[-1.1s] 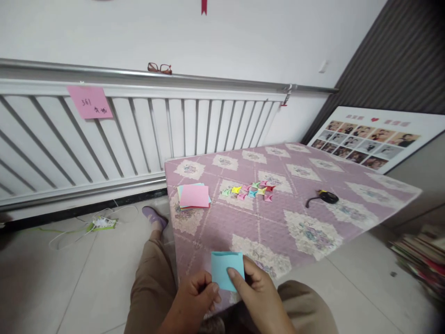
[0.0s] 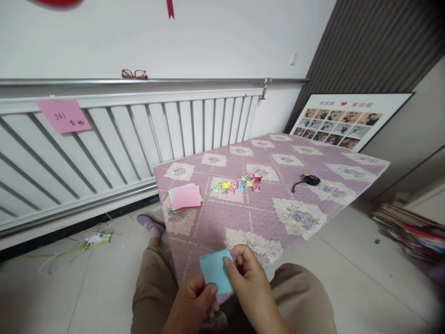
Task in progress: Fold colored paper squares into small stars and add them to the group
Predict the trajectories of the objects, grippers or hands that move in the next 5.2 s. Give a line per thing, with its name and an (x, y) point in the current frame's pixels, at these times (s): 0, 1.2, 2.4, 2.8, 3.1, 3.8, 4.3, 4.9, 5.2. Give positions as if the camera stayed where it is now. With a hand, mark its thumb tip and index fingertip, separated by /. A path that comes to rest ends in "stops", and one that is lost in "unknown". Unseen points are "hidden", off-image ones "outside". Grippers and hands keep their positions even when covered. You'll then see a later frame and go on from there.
folded light blue paper: (216, 272) (203, 251) (205, 255) (204, 259) (202, 261) (207, 258) (208, 252) (213, 247) (215, 250)
left hand: (219, 281)/(215, 297) (207, 267)/(206, 284) (210, 273)/(209, 294) (206, 277)/(206, 298) unknown
right hand: (224, 257)/(230, 261) (207, 262)/(210, 272) (218, 260)/(219, 263) (220, 272)/(219, 259) (218, 278)/(217, 265) (221, 260)/(227, 273) (218, 252)/(222, 260) (220, 247)/(225, 253) (223, 246)/(227, 250)

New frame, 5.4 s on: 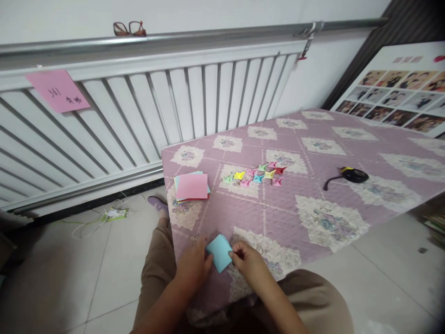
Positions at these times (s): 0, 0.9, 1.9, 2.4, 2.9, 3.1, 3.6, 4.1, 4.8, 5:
left hand: (208, 255)/(209, 240) (223, 288)/(224, 265) (220, 288)/(224, 267) (222, 287)/(225, 267) (222, 289)/(225, 266) (221, 289)/(226, 265) (224, 285)/(229, 261) (220, 292)/(225, 262) (217, 298)/(224, 265) (218, 298)/(224, 265)
right hand: (230, 252)/(235, 257) (238, 254)/(239, 264) (235, 252)/(234, 255) (236, 253)/(236, 256) (237, 251)/(237, 256) (237, 251)/(237, 255) (214, 276)/(208, 248) (214, 286)/(211, 247) (225, 279)/(220, 244) (234, 286)/(226, 253)

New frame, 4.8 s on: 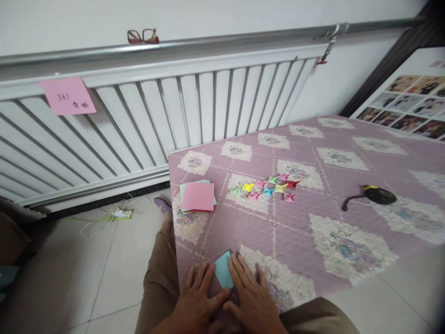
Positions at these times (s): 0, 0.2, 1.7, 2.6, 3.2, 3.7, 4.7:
left hand: (219, 323)/(228, 288) (220, 324)/(228, 288) (222, 310)/(225, 280) (220, 309)/(228, 285) (216, 267)/(219, 262) (214, 268)/(218, 262) (215, 266)/(218, 268)
right hand: (228, 302)/(225, 262) (237, 311)/(231, 272) (230, 310)/(223, 285) (230, 269)/(229, 275) (231, 270)/(226, 257) (232, 271)/(227, 256) (237, 273)/(235, 278)

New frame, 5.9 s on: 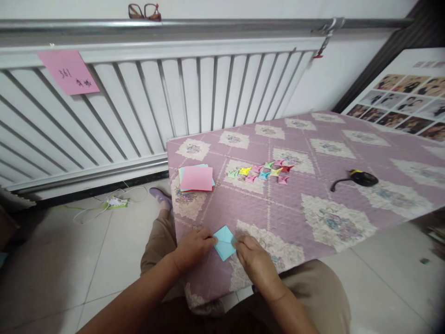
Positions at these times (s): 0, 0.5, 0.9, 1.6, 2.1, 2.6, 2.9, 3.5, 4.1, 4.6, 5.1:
left hand: (212, 242)/(215, 243) (214, 237)/(213, 240) (213, 238)/(213, 241) (212, 243)/(209, 246) (214, 244)/(210, 247) (216, 249)/(225, 242) (216, 250)/(225, 242) (211, 248)/(219, 240) (204, 243)/(209, 235) (216, 260)/(224, 247) (222, 275)/(228, 252)
right hand: (238, 247)/(233, 249) (236, 242)/(233, 244) (237, 243)/(235, 249) (236, 248)/(233, 253) (237, 249)/(234, 253) (236, 248)/(234, 253) (241, 248)/(235, 252) (232, 255)/(222, 244) (230, 255)/(221, 245) (230, 258)/(221, 247) (240, 264)/(231, 249)

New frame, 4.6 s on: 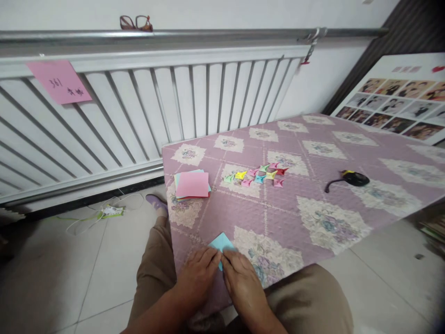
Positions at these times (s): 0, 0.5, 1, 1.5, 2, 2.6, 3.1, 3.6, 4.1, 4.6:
left hand: (213, 270)/(221, 255) (220, 286)/(225, 261) (220, 285)/(225, 261) (219, 284)/(225, 260) (220, 284)/(224, 260) (216, 254)/(219, 249) (220, 254)/(222, 258) (220, 256)/(222, 258) (224, 261)/(225, 255) (224, 265)/(225, 257)
right hand: (227, 267)/(218, 256) (238, 274)/(228, 258) (227, 242)/(225, 232) (228, 239)/(225, 241) (230, 248)/(229, 251) (228, 251)/(229, 256) (229, 254)/(228, 256) (231, 259)/(226, 255) (231, 260)/(225, 256) (233, 263)/(226, 253)

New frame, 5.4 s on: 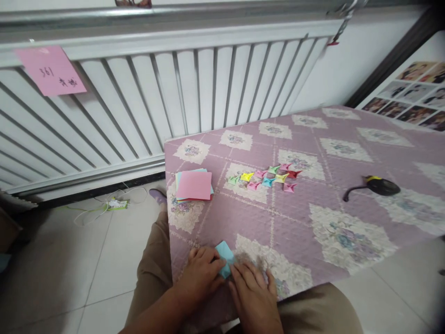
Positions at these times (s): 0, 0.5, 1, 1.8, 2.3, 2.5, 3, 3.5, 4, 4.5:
folded light blue paper: (225, 258) (225, 257) (224, 260) (221, 260) (222, 261) (222, 262) (221, 267) (220, 256) (218, 265) (217, 265)
left hand: (222, 276)/(227, 265) (216, 289)/(222, 267) (205, 289)/(213, 263) (210, 277)/(214, 270) (212, 263)/(212, 249) (211, 261)/(212, 251) (213, 264)/(213, 257) (208, 250)/(208, 253) (210, 264)/(208, 268) (207, 267)/(209, 269)
right hand: (231, 278)/(226, 267) (222, 290)/(219, 272) (218, 308)/(220, 275) (229, 271)/(227, 274) (230, 264)/(233, 257) (231, 265)/(233, 256) (231, 268)/(232, 269) (228, 255)/(224, 257) (231, 269)/(222, 267) (227, 272)/(216, 269)

